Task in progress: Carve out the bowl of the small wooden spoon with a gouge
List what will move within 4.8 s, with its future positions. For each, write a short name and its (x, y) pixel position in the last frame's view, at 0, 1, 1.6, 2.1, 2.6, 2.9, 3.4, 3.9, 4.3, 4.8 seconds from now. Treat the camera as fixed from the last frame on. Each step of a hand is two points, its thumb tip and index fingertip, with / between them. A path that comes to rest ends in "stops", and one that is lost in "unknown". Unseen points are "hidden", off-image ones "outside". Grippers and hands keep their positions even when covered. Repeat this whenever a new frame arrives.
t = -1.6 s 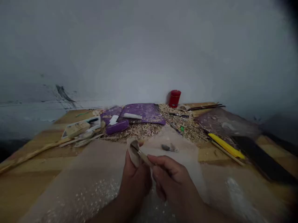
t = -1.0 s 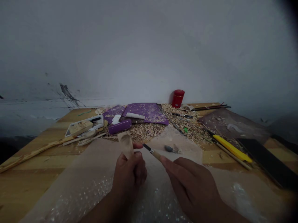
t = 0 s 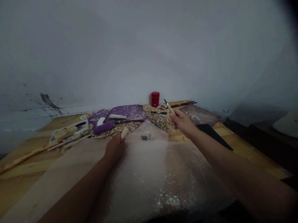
small wooden spoon: (123, 136) (110, 135) (126, 146) (127, 145) (120, 144) (118, 143) (120, 145) (122, 147) (118, 147) (115, 147)
wooden-handled carving gouge: (171, 110) (173, 160) (156, 142) (141, 127) (134, 142) (132, 143) (132, 146) (133, 147) (131, 149) (125, 148)
left hand: (125, 139)/(124, 139) (112, 141)/(111, 143) (129, 153)/(127, 155) (134, 147)/(134, 141) (128, 142)/(126, 140) (126, 141)/(124, 142) (124, 145)/(125, 144) (127, 148)/(127, 148) (127, 147)/(123, 147) (124, 150)/(120, 145)
right hand: (170, 114)/(168, 114) (173, 162)/(176, 168) unknown

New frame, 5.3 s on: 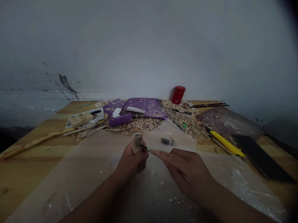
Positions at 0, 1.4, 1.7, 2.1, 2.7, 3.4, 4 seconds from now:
small wooden spoon: (137, 149) (122, 132) (134, 137) (140, 144) (141, 148) stops
wooden-handled carving gouge: (156, 153) (163, 139) (160, 142) (157, 151) (158, 157) (149, 154) (157, 156)
left hand: (148, 153)/(143, 150) (131, 133)/(127, 126) (141, 139)/(141, 135) (148, 148)/(146, 145) (144, 153)/(146, 151) unknown
right hand: (169, 164)/(155, 153) (167, 144)/(161, 135) (167, 150)/(159, 140) (168, 161)/(157, 149) (169, 168)/(158, 155) (159, 167)/(151, 155) (169, 166)/(155, 154)

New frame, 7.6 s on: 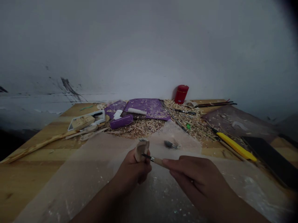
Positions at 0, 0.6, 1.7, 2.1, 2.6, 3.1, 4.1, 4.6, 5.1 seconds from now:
small wooden spoon: (141, 155) (144, 158) (127, 139) (130, 134) (140, 145) (140, 146) (139, 155) (142, 146) (142, 148)
wooden-handled carving gouge: (161, 162) (162, 167) (161, 146) (157, 153) (159, 152) (159, 153) (158, 152) (159, 150) (159, 156)
left hand: (150, 167)/(147, 159) (154, 170)/(149, 164) (136, 144)/(134, 138) (133, 136)/(130, 126) (144, 141)/(143, 150) (144, 143)/(142, 154) (144, 147)/(142, 144) (150, 147)/(149, 146) (151, 151)/(147, 151)
right hand: (175, 171)/(161, 163) (176, 178)/(167, 179) (166, 154)/(161, 147) (161, 160)/(157, 153) (165, 159)/(160, 151) (164, 160)/(159, 152) (164, 158)/(158, 150) (166, 157)/(157, 148) (171, 164)/(157, 155)

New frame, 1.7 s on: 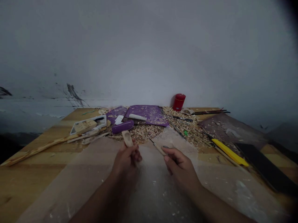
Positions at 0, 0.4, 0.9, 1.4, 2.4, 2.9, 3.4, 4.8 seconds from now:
small wooden spoon: (129, 143) (131, 138) (141, 149) (141, 150) (140, 159) (143, 150) (143, 152) (107, 134)
wooden-handled carving gouge: (160, 150) (156, 156) (158, 155) (158, 156) (157, 155) (158, 153) (158, 158) (159, 152)
left hand: (138, 147)/(135, 142) (134, 141)/(131, 131) (144, 145)/(143, 153) (144, 147)/(143, 157) (144, 151)/(142, 148) (151, 150)/(149, 150) (152, 154)/(148, 155) (112, 144)/(110, 147)
right hand: (166, 157)/(161, 151) (161, 163)/(156, 157) (164, 162)/(159, 154) (163, 163)/(159, 156) (163, 161)/(158, 154) (165, 160)/(157, 151) (169, 166)/(157, 157) (162, 159)/(158, 149)

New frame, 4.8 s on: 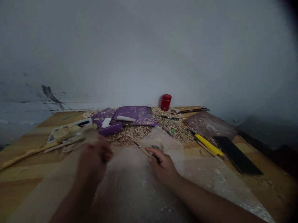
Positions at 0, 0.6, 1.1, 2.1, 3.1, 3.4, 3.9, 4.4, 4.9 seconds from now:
small wooden spoon: (92, 139) (132, 154) (130, 153) (125, 152) (130, 156) (128, 157) (127, 157) (123, 155) (126, 156)
wooden-handled carving gouge: (146, 152) (147, 159) (138, 160) (136, 158) (143, 160) (139, 163) (136, 161) (140, 157) (138, 160)
left hand: (97, 149)/(95, 152) (140, 158)/(138, 156) unknown
right hand: (150, 158)/(146, 149) (157, 166)/(144, 158) (147, 174)/(139, 161) (142, 170)/(135, 157) (154, 168)/(142, 161) (149, 173)/(140, 162) (145, 174)/(137, 162) (149, 166)/(139, 157) (149, 173)/(139, 160)

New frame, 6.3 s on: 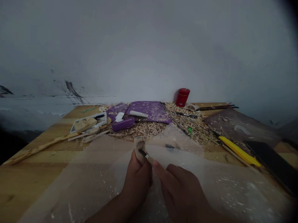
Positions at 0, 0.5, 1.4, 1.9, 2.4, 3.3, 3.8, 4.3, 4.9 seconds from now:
wooden-handled carving gouge: (152, 162) (148, 162) (147, 159) (153, 157) (151, 160) (149, 161) (147, 157) (153, 155) (149, 160)
right hand: (164, 179)/(154, 162) (158, 179)/(150, 162) (156, 175)/(149, 160) (163, 172)/(152, 158) (164, 178)/(154, 161) (159, 178)/(150, 162) (156, 175)/(148, 161) (162, 168)/(152, 155) (159, 175)/(150, 160)

